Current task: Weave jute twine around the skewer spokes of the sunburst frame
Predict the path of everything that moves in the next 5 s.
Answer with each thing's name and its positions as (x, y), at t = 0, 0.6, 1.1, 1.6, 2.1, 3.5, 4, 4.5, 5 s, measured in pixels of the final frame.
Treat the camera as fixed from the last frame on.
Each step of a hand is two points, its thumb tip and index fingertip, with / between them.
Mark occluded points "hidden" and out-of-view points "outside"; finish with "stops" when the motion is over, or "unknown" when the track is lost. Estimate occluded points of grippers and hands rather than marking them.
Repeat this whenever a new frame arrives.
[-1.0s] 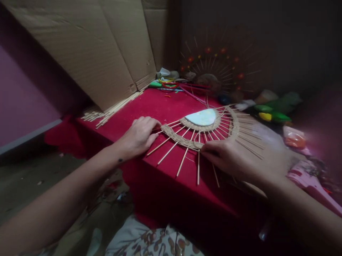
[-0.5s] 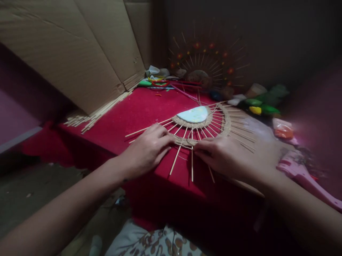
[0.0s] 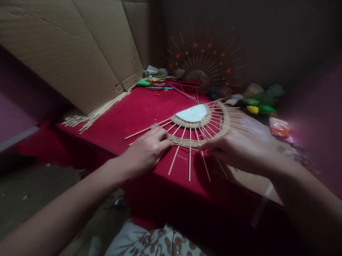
semicircular skewer sunburst frame with white center: (193, 128) (193, 129) (193, 128) (193, 129) (194, 128) (195, 124) stops
strand of jute twine: (201, 147) (186, 178) (190, 182) (205, 159) (206, 141) (218, 122) (198, 131) (194, 133) (194, 144)
left hand: (170, 146)/(172, 149) (170, 148)/(172, 148) (168, 147)/(170, 148) (164, 145)/(173, 141) (161, 142)/(169, 137) (177, 131)/(174, 132) (177, 132)/(175, 132) (176, 133)/(177, 133) (174, 131)/(176, 132)
right hand: (211, 150)/(204, 156) (200, 186)/(198, 196) (203, 191)/(200, 197) (214, 162)/(214, 169) (212, 141)/(211, 144) unknown

